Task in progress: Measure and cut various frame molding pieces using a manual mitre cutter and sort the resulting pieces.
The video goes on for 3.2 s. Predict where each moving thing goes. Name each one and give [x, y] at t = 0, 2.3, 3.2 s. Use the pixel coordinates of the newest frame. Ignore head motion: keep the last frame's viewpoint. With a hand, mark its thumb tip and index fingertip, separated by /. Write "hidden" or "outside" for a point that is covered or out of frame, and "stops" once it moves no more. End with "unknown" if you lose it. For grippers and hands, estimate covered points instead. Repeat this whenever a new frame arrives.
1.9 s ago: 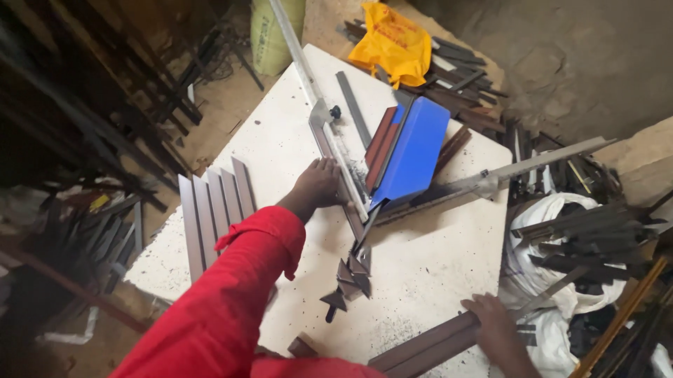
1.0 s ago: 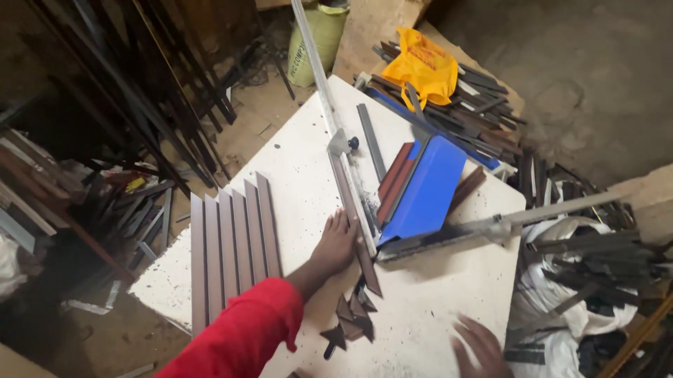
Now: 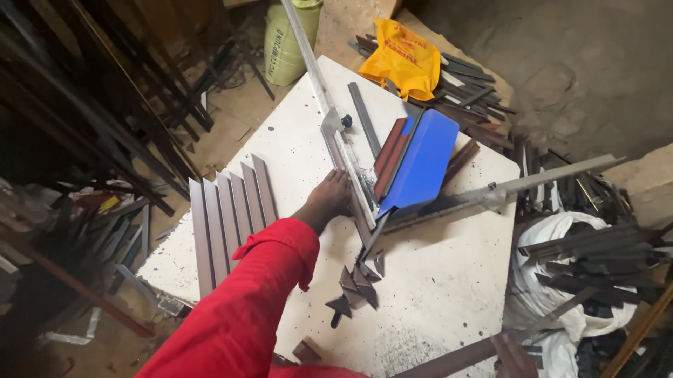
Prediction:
short brown molding piece: [348, 191] [268, 203] hidden
left hand: [352, 219]/[347, 176] [329, 249]/[327, 216] [190, 330]/[190, 314]

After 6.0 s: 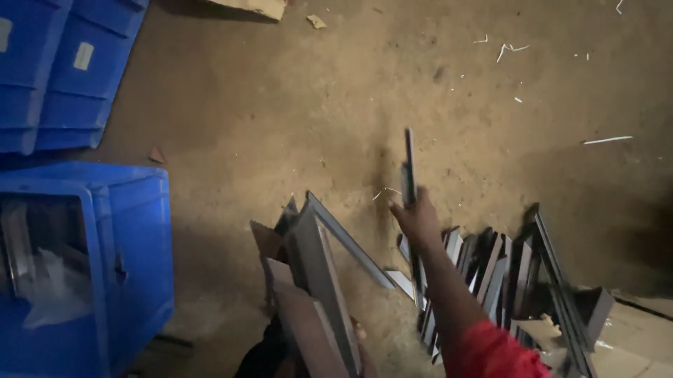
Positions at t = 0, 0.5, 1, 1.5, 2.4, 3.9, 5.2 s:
bundle of cut molding pieces: hidden hidden [322, 293] [310, 299] [316, 296] [333, 285] [380, 291]
small bunch of gray molding strips: hidden hidden [389, 284] [376, 201] [369, 192] [383, 181] [383, 181]
right hand: [393, 208]/[413, 197] [357, 264]/[368, 247] [380, 331]/[370, 308] [370, 217]/[387, 201] [365, 232]/[377, 217] [354, 331]/[340, 321] [395, 298]/[403, 270]

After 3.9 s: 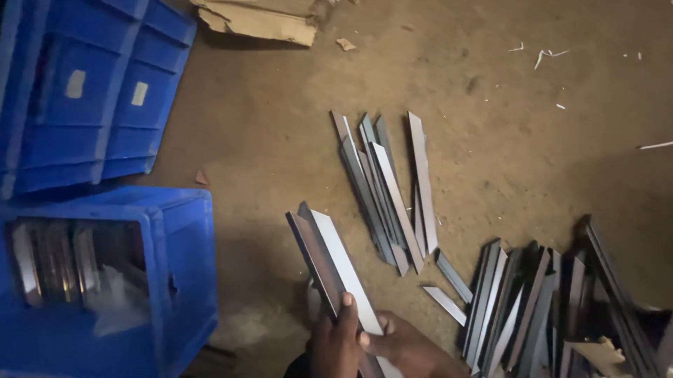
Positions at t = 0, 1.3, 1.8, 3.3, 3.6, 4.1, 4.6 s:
bundle of cut molding pieces: [339, 289] [385, 296] hidden hidden hidden hidden hidden
mitred dark gray molding strip: hidden [478, 270] [485, 272] [515, 240] stops
handful of brown and gray molding strips: hidden [491, 298] [491, 298] [535, 299] [486, 242] [483, 225] [483, 225]
handful of dark and brown molding strips: hidden hidden hidden [501, 301] [501, 301] [503, 291] [581, 228]
left hand: [350, 304]/[343, 296] [363, 376]/[356, 351] [397, 341]/[383, 316] [406, 340]/[399, 316] [412, 342]/[406, 320] [416, 341]/[409, 319] [408, 334]/[401, 314]
right hand: [358, 335]/[344, 326] [399, 303]/[409, 275] [433, 246]/[472, 245] [499, 301]/[517, 307] [447, 242]/[471, 236] [465, 289]/[481, 288] [482, 285]/[524, 291]

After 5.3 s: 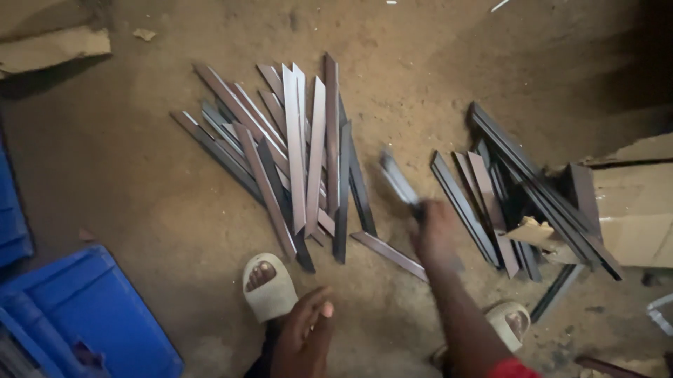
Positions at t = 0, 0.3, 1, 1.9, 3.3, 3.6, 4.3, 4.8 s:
handful of gray molding strips: [419, 205] [335, 148] hidden hidden hidden hidden hidden hidden
long dark gray molding pieces: [534, 184] [534, 184] [336, 136] [332, 155] hidden hidden hidden hidden
handful of mixed molding strips: [478, 210] [478, 210] [478, 210] [434, 150] [372, 152] [372, 152] hidden hidden
handful of dark molding strips: hidden hidden hidden [481, 186] [468, 182] [469, 171] [372, 129] [372, 129]
pair of dark molding strips: hidden hidden hidden hidden [505, 198] [505, 198] [462, 185] [377, 122]
right hand: [408, 218]/[418, 201] [432, 165]/[446, 143] [354, 169]/[371, 145] [416, 148]/[426, 132] [460, 194]/[482, 176] [450, 177]/[465, 169] [448, 188]/[457, 174] [395, 246]/[402, 227]

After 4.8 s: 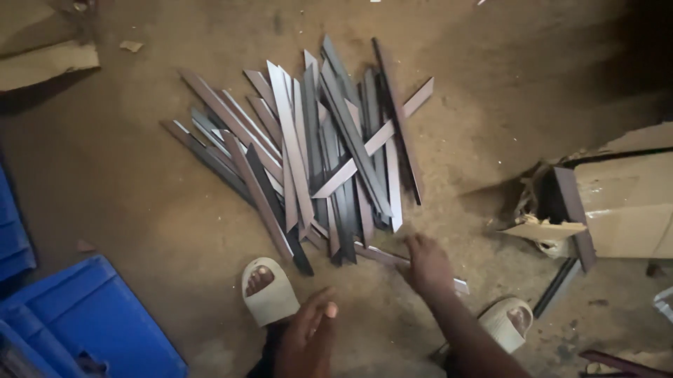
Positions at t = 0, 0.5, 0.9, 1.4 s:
mitred pinkish-brown molding strip: [410, 268] [421, 294] [356, 199] hidden
left hand: [331, 312]/[330, 293] [328, 317]/[328, 300] [321, 322]/[324, 306] outside
right hand: [399, 257]/[406, 237] [429, 300]/[427, 289] [389, 285]/[405, 262] outside

